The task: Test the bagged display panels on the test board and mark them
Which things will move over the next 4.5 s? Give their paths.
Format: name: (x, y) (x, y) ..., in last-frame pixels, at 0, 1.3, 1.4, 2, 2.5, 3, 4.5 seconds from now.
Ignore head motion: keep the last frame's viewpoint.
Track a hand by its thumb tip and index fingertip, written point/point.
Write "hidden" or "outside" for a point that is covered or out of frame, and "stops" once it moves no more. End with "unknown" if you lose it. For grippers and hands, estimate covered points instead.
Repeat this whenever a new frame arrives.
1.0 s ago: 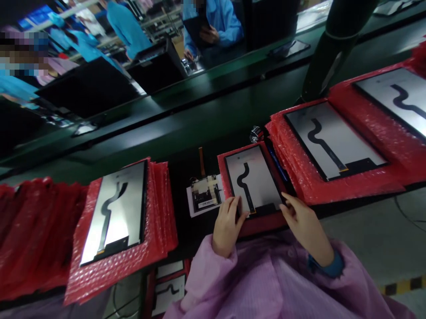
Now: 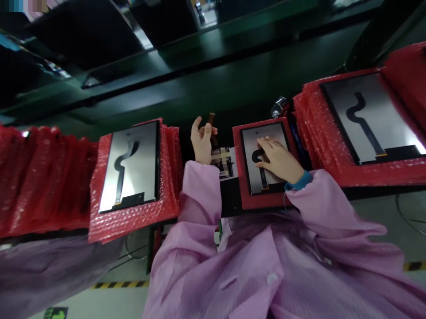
orange test ribbon cable: (212, 127) (229, 149) (230, 155) (233, 154) (233, 154) (234, 154) (223, 148)
left hand: (209, 123)/(203, 118) (232, 148)/(234, 151) (231, 149)/(234, 152) (235, 153)/(236, 157) (236, 153)/(237, 157) (238, 154)/(237, 157) (231, 176)/(231, 170)
right hand: (256, 163)/(256, 141) (240, 160)/(247, 165) (242, 157)/(249, 165) (239, 156)/(244, 161) (241, 156)/(243, 161) (241, 158)/(243, 161) (286, 180)/(289, 167)

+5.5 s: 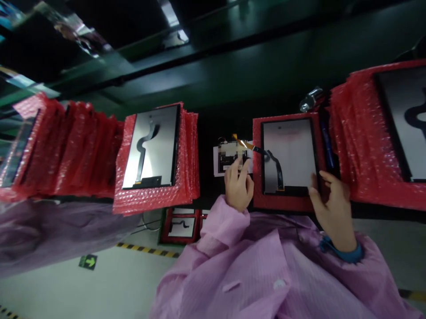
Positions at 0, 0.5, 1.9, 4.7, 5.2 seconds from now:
display panel with black flex cable: (290, 157) (293, 154) (263, 140) hidden (260, 139)
clear protective film: hidden hidden hidden (253, 139) (269, 132)
left hand: (248, 176)/(252, 162) (266, 186)/(269, 174) (228, 147)/(242, 148) unknown
right hand: (312, 187)/(317, 171) (325, 188)/(329, 169) (273, 183)/(293, 148) (293, 84)/(260, 121) (302, 81)/(302, 93)

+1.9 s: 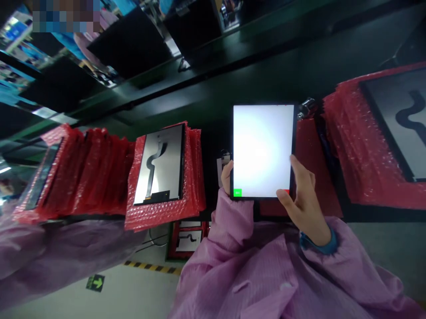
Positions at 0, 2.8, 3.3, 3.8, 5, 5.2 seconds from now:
clear protective film: hidden (252, 152) (267, 143) (270, 157) hidden hidden
right hand: (276, 191)/(292, 156) (281, 107)/(258, 134) (292, 98)/(293, 109) (293, 128)/(294, 134) unknown

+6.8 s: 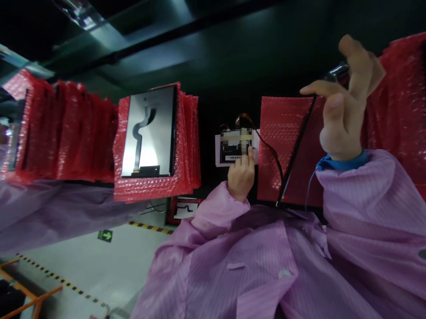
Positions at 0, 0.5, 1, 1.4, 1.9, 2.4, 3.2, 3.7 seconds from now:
display panel with black flex cable: (297, 149) (318, 160) (313, 136) (299, 144) stops
orange test ribbon cable: (246, 118) (246, 118) (246, 118) (246, 118) (256, 127) (247, 129) (255, 131) (251, 122)
left hand: (248, 162)/(251, 149) (270, 176)/(272, 160) (261, 167)/(268, 151) (265, 168)/(269, 160) (261, 124)/(263, 125) (256, 138)/(259, 133) (257, 136)/(258, 142) (248, 125)/(250, 124)
right hand: (332, 99)/(296, 93) (325, 116)/(324, 95) (347, 117)/(362, 86) (311, 123)/(315, 119) (267, 135)/(277, 137) (261, 138)/(262, 143) (263, 142)/(262, 147) (270, 131)/(269, 141)

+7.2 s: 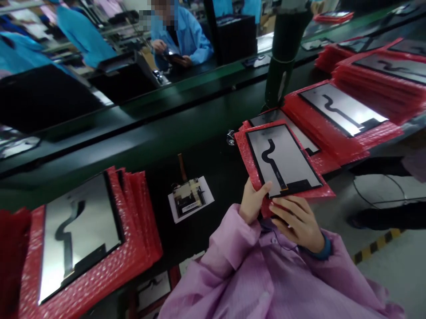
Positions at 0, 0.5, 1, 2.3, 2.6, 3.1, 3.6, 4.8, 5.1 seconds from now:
display panel with black flex cable: (283, 160) (288, 142) (288, 142) (266, 171) (239, 186) (233, 179) (229, 182) (230, 186) (231, 187)
red bubble-wrap bag: (284, 167) (290, 149) (290, 149) (267, 178) (240, 192) (234, 185) (229, 190) stops
left hand: (274, 179)/(267, 173) (248, 146)/(247, 142) (234, 136)/(231, 128) (249, 185)/(245, 184) (226, 198)/(223, 197) (231, 203)/(224, 189) (192, 174)/(186, 168) (179, 166)/(182, 168) (183, 168)/(184, 168)
right hand: (276, 215)/(271, 207) (272, 203)/(259, 201) (250, 202)/(245, 199) (291, 203)/(288, 205) (264, 205)/(266, 199) (255, 199)/(257, 188) (225, 190)/(221, 175) (218, 192)/(219, 170) (218, 191)/(214, 173)

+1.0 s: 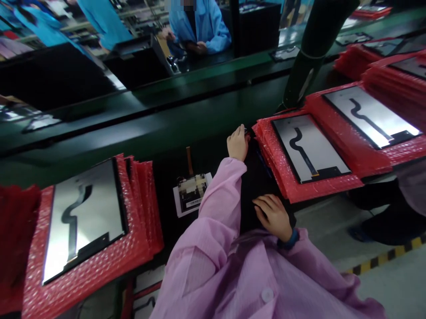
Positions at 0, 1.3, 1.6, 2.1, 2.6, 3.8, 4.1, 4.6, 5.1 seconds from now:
display panel with black flex cable: (310, 148) (278, 176) (246, 188) (241, 180) (237, 183) (237, 187) (238, 187) (239, 186) hidden
red bubble-wrap bag: (311, 156) (278, 184) (247, 194) (241, 186) (236, 191) stops
orange test ribbon cable: (189, 160) (189, 160) (189, 160) (189, 160) (189, 160) (185, 163) (191, 166) (196, 173) (203, 177)
left hand: (246, 134)/(244, 125) (261, 190)/(255, 188) (232, 199)/(229, 197) (236, 204)/(230, 188) (199, 170)/(194, 163) (187, 161)/(189, 162) (191, 163)/(192, 162) (195, 168)/(195, 174) (200, 174)/(201, 180)
right hand: (257, 206)/(252, 202) (302, 213)/(297, 214) (271, 210)/(273, 204) (262, 203)/(264, 191) (232, 190)/(230, 174) (224, 190)/(227, 168) (224, 190)/(221, 171) (212, 175)/(209, 171) unknown

